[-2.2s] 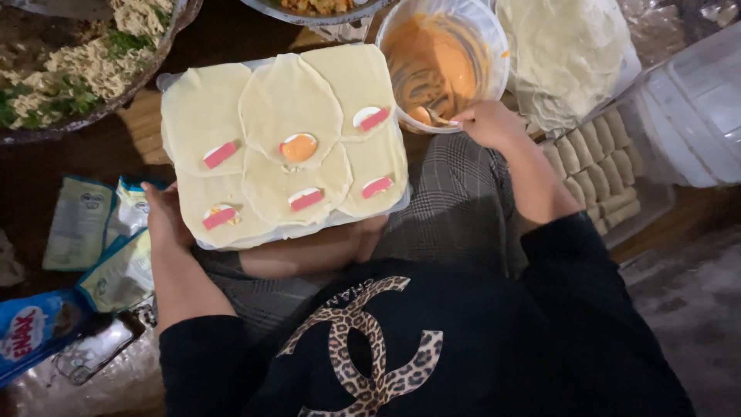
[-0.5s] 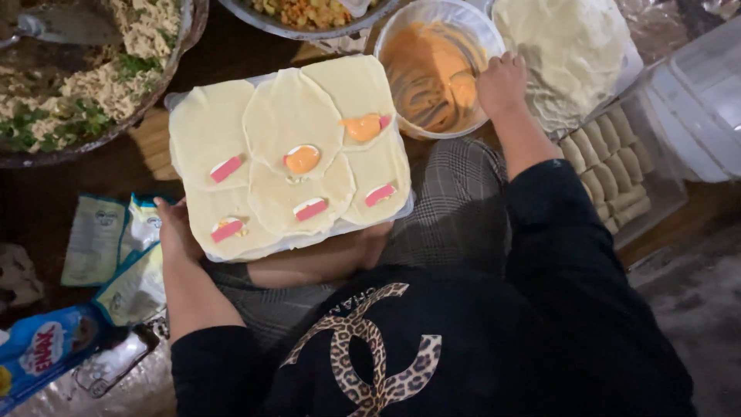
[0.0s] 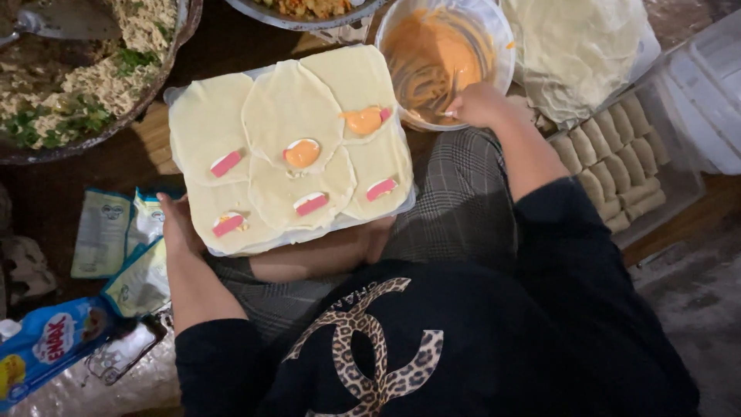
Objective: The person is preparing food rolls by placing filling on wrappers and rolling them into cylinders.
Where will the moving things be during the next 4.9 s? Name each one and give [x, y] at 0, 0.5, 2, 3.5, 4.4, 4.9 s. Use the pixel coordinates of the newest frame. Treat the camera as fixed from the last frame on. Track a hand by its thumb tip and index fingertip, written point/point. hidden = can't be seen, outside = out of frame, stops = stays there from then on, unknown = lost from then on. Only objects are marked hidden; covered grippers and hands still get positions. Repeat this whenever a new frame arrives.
small metal spoon: [438, 114] [415, 143] [439, 115] [454, 98] [439, 110] [384, 105]
left hand: [164, 182]/[198, 180] [163, 186]/[204, 179] [162, 192]/[200, 185] [162, 201]/[206, 191] [163, 198]/[203, 191] [162, 192]/[197, 184]
right hand: [454, 113]/[456, 113] [446, 156]/[438, 147] [466, 123]/[463, 120] [461, 112]/[461, 113] [446, 110]/[446, 111] [417, 122]/[413, 112]

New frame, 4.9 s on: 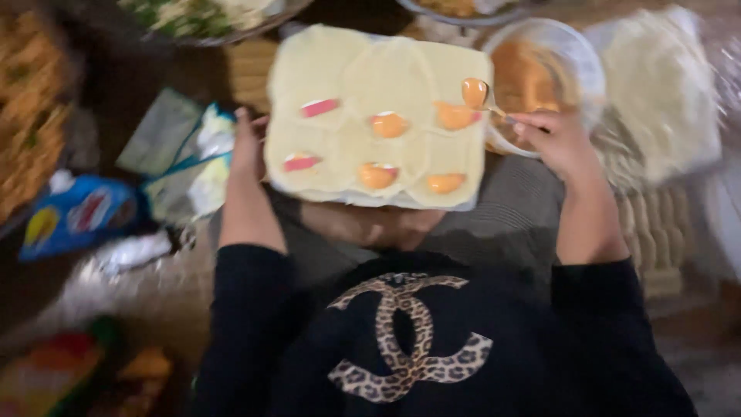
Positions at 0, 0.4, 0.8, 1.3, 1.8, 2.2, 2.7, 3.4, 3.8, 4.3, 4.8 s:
small metal spoon: [491, 105] [355, 82] [574, 96] [574, 85] [515, 140] [522, 133] [321, 159] [553, 142] [531, 143] [412, 109] [350, 103]
left hand: [240, 111]/[270, 118] [239, 115]/[267, 124] [244, 117]/[277, 123] [240, 125]/[267, 134] [241, 125]/[278, 131] [245, 120]/[272, 128] [239, 113]/[270, 120] [249, 119]/[280, 125] stops
right hand: [517, 132]/[516, 122] [381, 111]/[369, 100] [590, 106]/[585, 99] [569, 109]/[571, 105] [535, 145]/[530, 144] [543, 156]/[539, 148] [355, 173]/[338, 162] [569, 145]/[569, 147] [559, 157]/[547, 147] [441, 131]/[434, 118] [378, 119]/[365, 109]

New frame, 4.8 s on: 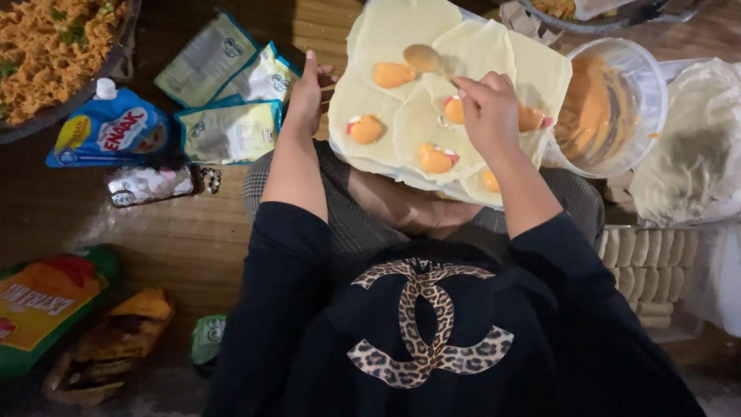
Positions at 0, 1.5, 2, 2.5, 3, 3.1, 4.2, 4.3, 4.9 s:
small metal spoon: [439, 70] [467, 139] [506, 118] [547, 108] [582, 129] [581, 132] [572, 175] [554, 191] [554, 193]
right hand: [465, 95]/[454, 80] [496, 136]/[486, 135] [535, 129]/[529, 122] [569, 141]/[563, 129] [591, 157]/[590, 147] [591, 158]/[590, 148] [584, 200]/[582, 188] [568, 208]/[566, 202] [568, 209]/[566, 211]

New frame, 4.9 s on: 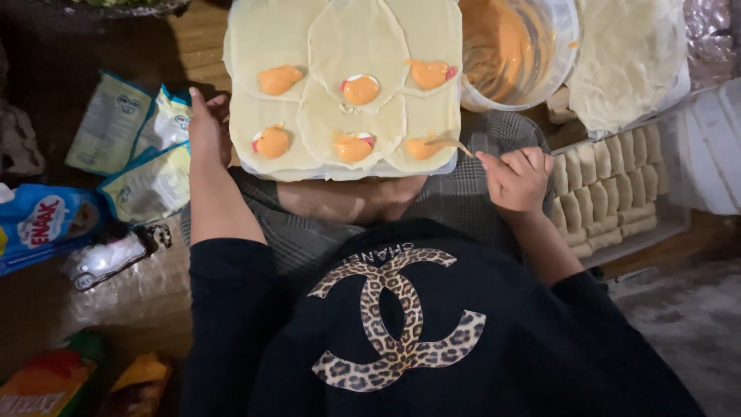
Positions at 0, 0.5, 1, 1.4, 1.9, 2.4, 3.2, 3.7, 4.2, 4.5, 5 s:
small metal spoon: [455, 145] [519, 74] [510, 62] [507, 81] stops
thin pale pastry wrapper with filling: [358, 53] [358, 53] [358, 53] [362, 53] [362, 53] [363, 51] [363, 38] [360, 36] [358, 34] [355, 37] [368, 36]
left hand: [190, 89]/[223, 96] [192, 88]/[191, 91] [314, 73]/[296, 67] [337, 114]/[329, 107] [335, 102]/[328, 100] [339, 94]/[328, 99] [318, 79]/[319, 84] [305, 76]/[306, 80] [307, 78]/[313, 75] [312, 81]/[318, 79] [343, 80]/[343, 76]
right hand: [480, 155]/[481, 156] [540, 92]/[538, 86] [525, 61]/[536, 64] [377, 114]/[383, 105] [364, 114]/[372, 114] [368, 103]/[369, 104] [377, 54]/[376, 47] [374, 55]/[361, 56] [352, 79]/[345, 75] [379, 54]/[346, 41] [409, 71]/[410, 72]

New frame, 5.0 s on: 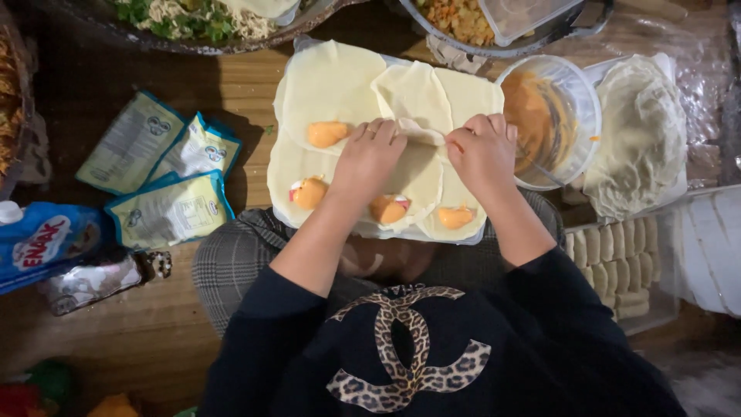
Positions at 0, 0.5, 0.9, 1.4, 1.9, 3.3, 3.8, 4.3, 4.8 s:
left hand: [397, 143]/[398, 140] [403, 160]/[402, 135] [403, 162]/[397, 127] [403, 163]/[398, 121] [402, 158]/[401, 115] [404, 157]/[395, 119] [393, 145]/[391, 131] [389, 124]/[389, 112] [391, 125]/[388, 108]
right hand: [451, 143]/[452, 144] [426, 136]/[421, 137] [433, 132]/[430, 123] [431, 87]/[432, 83] [403, 63]/[393, 53] [415, 150]/[416, 124] [414, 146]/[416, 129] [419, 134]/[423, 116] [418, 127]/[420, 111]

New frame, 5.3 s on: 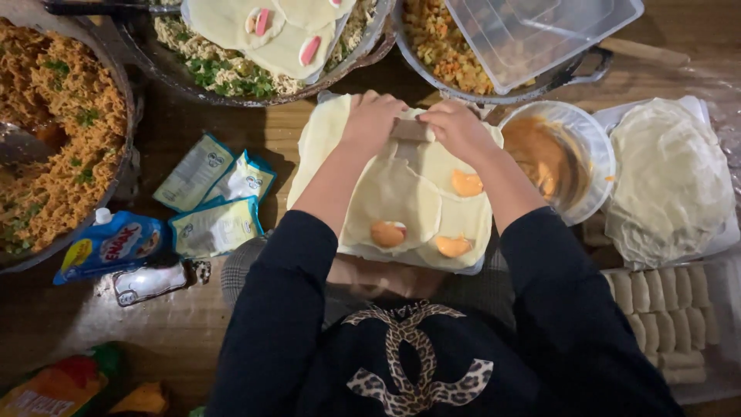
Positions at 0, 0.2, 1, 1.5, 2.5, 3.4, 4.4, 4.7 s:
thin pale pastry wrapper with filling: [411, 122] [415, 122] [413, 128] [418, 120] [391, 167] [425, 192] [509, 227] [632, 290]
left hand: [394, 122]/[401, 114] [399, 124]/[406, 122] [396, 137]/[401, 124] [398, 117]/[412, 112] [313, 144]/[390, 131] [344, 154]/[434, 151] [473, 275]/[468, 219] [410, 259]/[417, 227]
right hand: [434, 128]/[425, 120] [427, 137]/[422, 122] [435, 144]/[428, 126] [434, 115]/[433, 113] [390, 266]/[383, 175] [419, 272]/[443, 165] [497, 246]/[498, 213] [623, 297]/[629, 281]

